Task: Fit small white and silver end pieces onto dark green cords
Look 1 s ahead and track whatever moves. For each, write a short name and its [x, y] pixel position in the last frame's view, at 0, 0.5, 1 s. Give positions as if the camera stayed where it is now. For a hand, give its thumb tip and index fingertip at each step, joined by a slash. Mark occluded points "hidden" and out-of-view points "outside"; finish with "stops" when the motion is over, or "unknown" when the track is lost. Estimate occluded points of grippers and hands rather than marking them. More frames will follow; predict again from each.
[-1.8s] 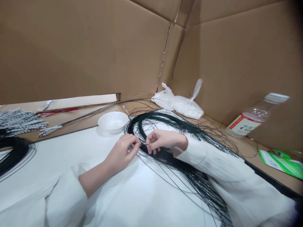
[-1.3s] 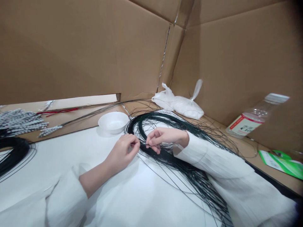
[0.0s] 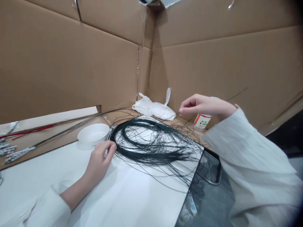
thin dark green cord: [151, 127] [132, 125] [112, 116]
left hand: [115, 147]/[116, 149] [102, 134]/[104, 139] [90, 124]/[93, 130]
right hand: [180, 113]/[181, 117] [163, 129]/[161, 128] [138, 130]/[139, 114]

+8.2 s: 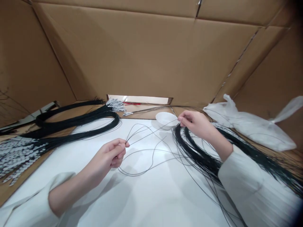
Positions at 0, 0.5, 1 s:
thin dark green cord: [151, 133] [141, 135] [140, 135]
right hand: [180, 118]/[180, 123] [155, 147]/[152, 141] [150, 139]/[151, 142]

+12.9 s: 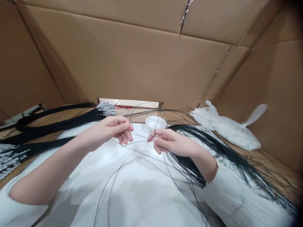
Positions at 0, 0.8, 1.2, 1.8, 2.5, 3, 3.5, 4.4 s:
thin dark green cord: [141, 136] [141, 148] [145, 140] [144, 140] [141, 118] [147, 132] [154, 152] [148, 168]
left hand: [133, 124]/[132, 132] [143, 141]/[141, 148] [137, 142]/[144, 145] [136, 137]/[137, 140] unknown
right hand: [153, 140]/[149, 144] [147, 147]/[147, 150] [151, 142]/[149, 142] [149, 135]/[150, 136] [194, 112]/[189, 117] unknown

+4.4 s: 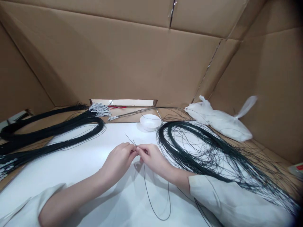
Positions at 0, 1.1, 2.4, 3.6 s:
thin dark green cord: [144, 167] [145, 165] [133, 152] [130, 134]
left hand: [136, 150]/[136, 156] [127, 158]/[132, 152] [127, 154]/[127, 154] [106, 136]/[104, 140]
right hand: [138, 149]/[137, 158] [137, 150]/[135, 159] [138, 152]/[134, 159] [153, 128]/[149, 136]

